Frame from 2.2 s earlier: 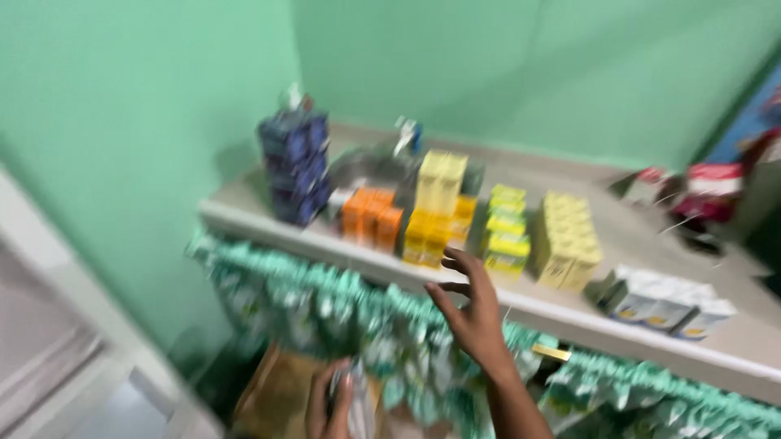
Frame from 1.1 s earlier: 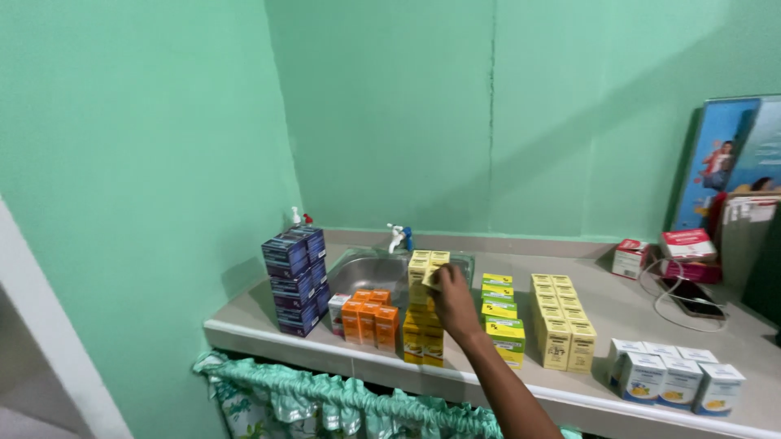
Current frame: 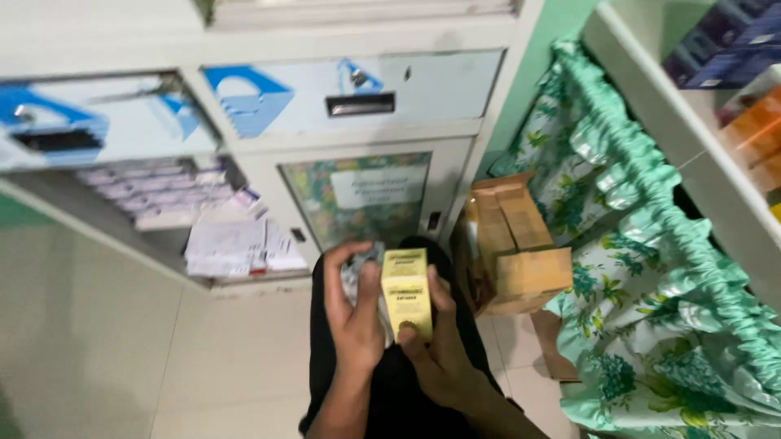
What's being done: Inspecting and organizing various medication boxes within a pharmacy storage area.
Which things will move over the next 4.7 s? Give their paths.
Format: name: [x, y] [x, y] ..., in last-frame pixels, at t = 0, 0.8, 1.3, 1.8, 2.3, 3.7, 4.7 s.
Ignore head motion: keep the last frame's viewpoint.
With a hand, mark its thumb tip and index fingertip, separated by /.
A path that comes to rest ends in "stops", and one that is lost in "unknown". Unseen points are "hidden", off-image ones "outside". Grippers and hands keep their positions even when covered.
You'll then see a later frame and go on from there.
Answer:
pale yellow medicine box: [406, 295] [379, 318] [419, 310] [420, 297] [419, 299] [403, 312] [409, 307]
grey and white striped cloth: [364, 283] [335, 309] [371, 336] [380, 336] [380, 335] [358, 319] [355, 321]
left hand: [376, 271]/[373, 252] [343, 306]/[346, 278] [380, 322]/[379, 286] [394, 334]/[383, 324] [391, 328]/[384, 320] [368, 308]/[364, 299] [362, 310]/[359, 297]
right hand: [402, 332]/[428, 275] [390, 354]/[400, 274] [437, 341]/[443, 273] [437, 316]/[437, 266] [438, 314]/[433, 274] [415, 323]/[411, 274] [433, 305]/[416, 281]

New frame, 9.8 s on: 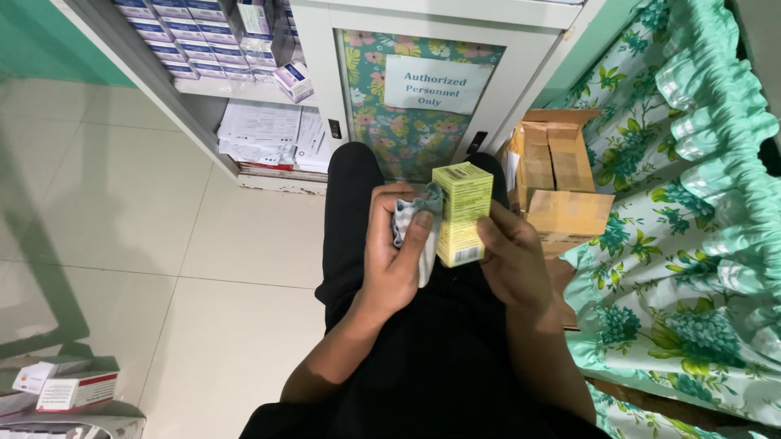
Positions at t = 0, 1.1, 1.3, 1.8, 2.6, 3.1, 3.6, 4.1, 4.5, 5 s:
right hand: [485, 226]/[475, 198] [468, 239]/[469, 202] [468, 237]/[470, 200] [471, 241]/[473, 205] [472, 238]/[472, 203] [468, 238]/[469, 204] [469, 237]/[470, 202] [469, 238]/[472, 203] [475, 237]/[473, 204] [485, 222]/[468, 199]

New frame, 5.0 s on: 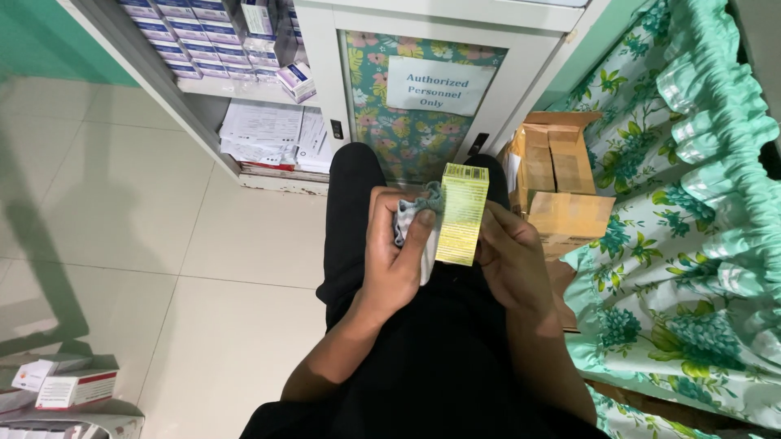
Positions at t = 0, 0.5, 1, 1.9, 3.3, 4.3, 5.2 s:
left hand: [434, 214]/[424, 208] [435, 215]/[426, 210] [438, 219]/[428, 214] [437, 213]/[427, 208] [441, 225]/[430, 216] [448, 223]/[437, 213] [436, 214]/[428, 209]
right hand: [487, 222]/[471, 200] [476, 230]/[467, 199] [480, 229]/[470, 199] [490, 233]/[480, 199] [494, 227]/[479, 210] [491, 219]/[488, 195] [489, 230]/[489, 198]

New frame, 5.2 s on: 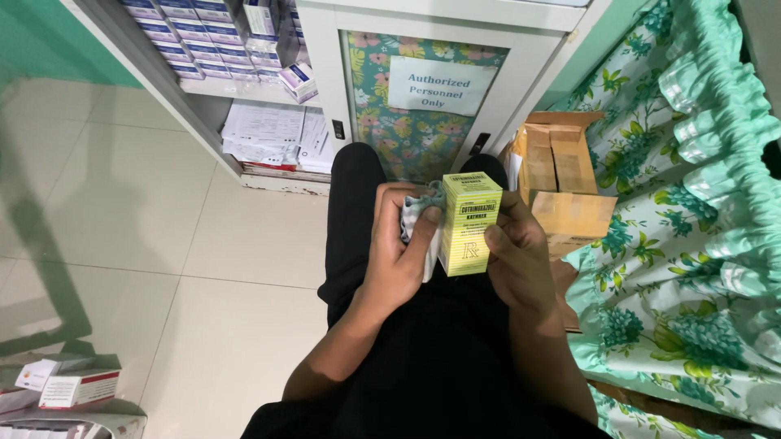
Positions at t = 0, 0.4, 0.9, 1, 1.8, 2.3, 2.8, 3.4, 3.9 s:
right hand: [490, 229]/[490, 197] [489, 232]/[492, 198] [479, 227]/[483, 197] [489, 224]/[485, 199] [483, 223]/[478, 196] [501, 215]/[486, 196] [479, 239]/[476, 205] [482, 233]/[477, 207] [489, 220]/[474, 200]

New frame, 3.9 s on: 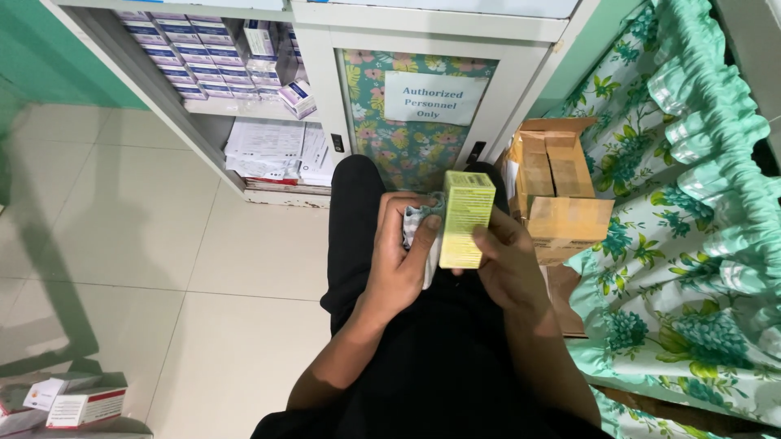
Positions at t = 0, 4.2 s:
grey and white striped cloth: [422, 234] [376, 171]
left hand: [438, 219]/[430, 211] [383, 167]/[385, 160]
right hand: [481, 227]/[466, 208] outside

